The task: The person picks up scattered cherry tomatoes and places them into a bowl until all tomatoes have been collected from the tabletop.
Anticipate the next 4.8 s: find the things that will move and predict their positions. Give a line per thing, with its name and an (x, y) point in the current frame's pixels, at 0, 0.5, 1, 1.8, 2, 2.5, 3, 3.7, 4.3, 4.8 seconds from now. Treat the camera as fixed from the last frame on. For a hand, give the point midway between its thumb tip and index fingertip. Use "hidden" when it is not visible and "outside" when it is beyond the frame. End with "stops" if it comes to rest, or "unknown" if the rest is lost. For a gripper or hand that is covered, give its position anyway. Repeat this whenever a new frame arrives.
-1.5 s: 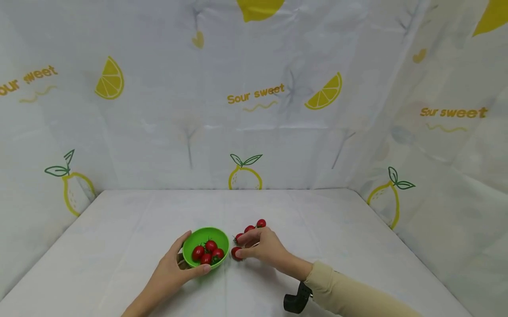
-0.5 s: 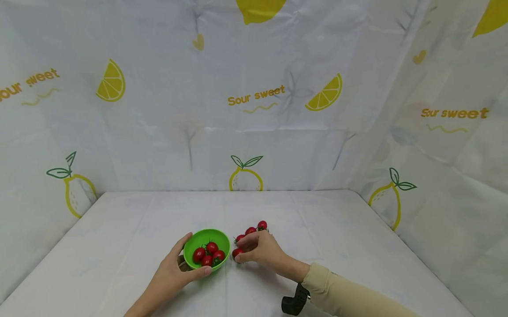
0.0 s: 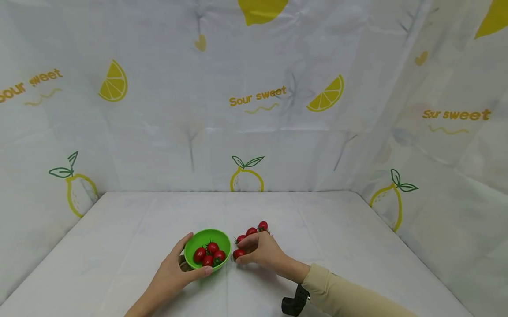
red cherry tomato: (238, 255) (238, 255) (239, 255) (240, 254) (240, 254) (242, 251) (243, 248) (239, 239) (234, 234) (229, 235)
right hand: (242, 256) (243, 258) (242, 258) (243, 258) (242, 257) (245, 255) (246, 252) (243, 242) (237, 237) (232, 237)

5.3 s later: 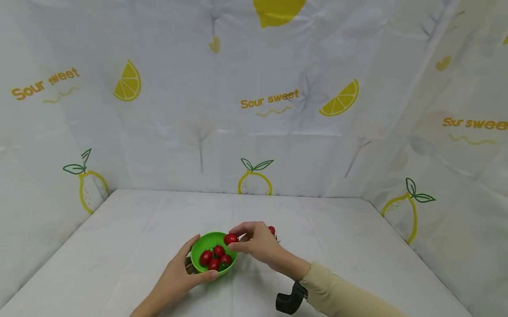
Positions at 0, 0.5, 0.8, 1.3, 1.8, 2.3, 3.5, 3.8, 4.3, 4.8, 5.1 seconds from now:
red cherry tomato: (231, 240) (225, 242) (215, 253) stops
right hand: (233, 242) (226, 245) (226, 247) (244, 231) (268, 226) (275, 233) (271, 245) stops

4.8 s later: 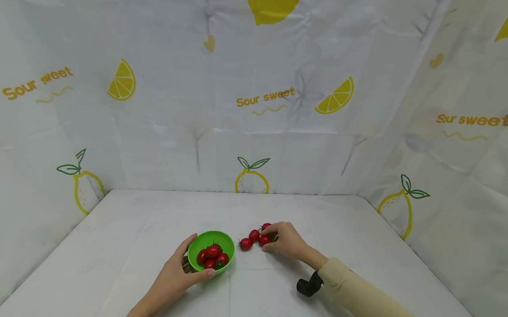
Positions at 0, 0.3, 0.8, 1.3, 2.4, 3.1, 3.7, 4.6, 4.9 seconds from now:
red cherry tomato: (265, 240) (265, 240) (266, 238) (264, 232) (230, 229) (223, 244) (211, 264) stops
right hand: (267, 244) (267, 245) (267, 241) (266, 234) (230, 231) (224, 247) (221, 254) (228, 246) (228, 245)

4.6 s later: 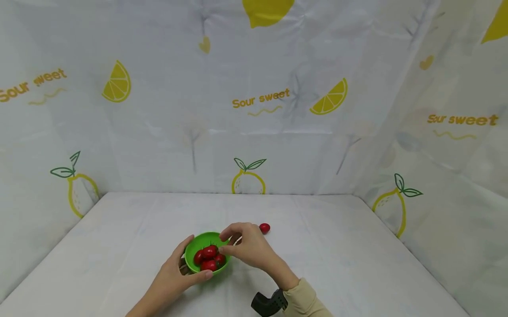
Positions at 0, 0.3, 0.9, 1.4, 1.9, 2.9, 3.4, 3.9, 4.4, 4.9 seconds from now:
red cherry tomato: (264, 228) (264, 228) (264, 228) (264, 228) (264, 228) (264, 228) (264, 227) (267, 220) (265, 216) (257, 215)
right hand: (225, 246) (225, 246) (260, 214) (275, 215) (269, 223) (266, 230) (266, 229) (269, 223) (267, 218) (259, 217)

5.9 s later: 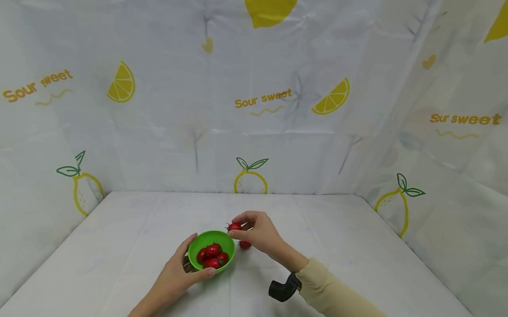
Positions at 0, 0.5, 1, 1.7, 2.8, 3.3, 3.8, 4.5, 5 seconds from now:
red cherry tomato: (235, 228) (226, 236) (226, 240) (225, 246) stops
right hand: (235, 230) (226, 239) (225, 241) (227, 242) (235, 237) (242, 234) (251, 231) (257, 229) (261, 228)

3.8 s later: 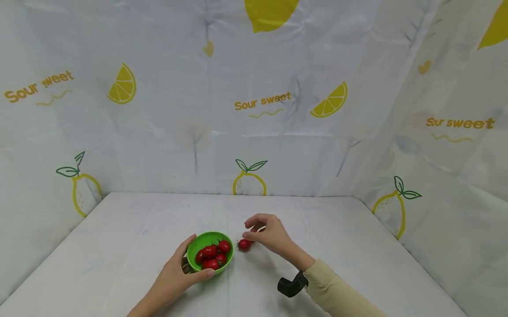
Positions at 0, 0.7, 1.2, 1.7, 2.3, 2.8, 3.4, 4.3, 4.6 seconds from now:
right hand: (250, 232) (256, 230) (260, 229) (260, 231) (257, 233) (254, 235) (254, 236) (259, 235) (261, 231)

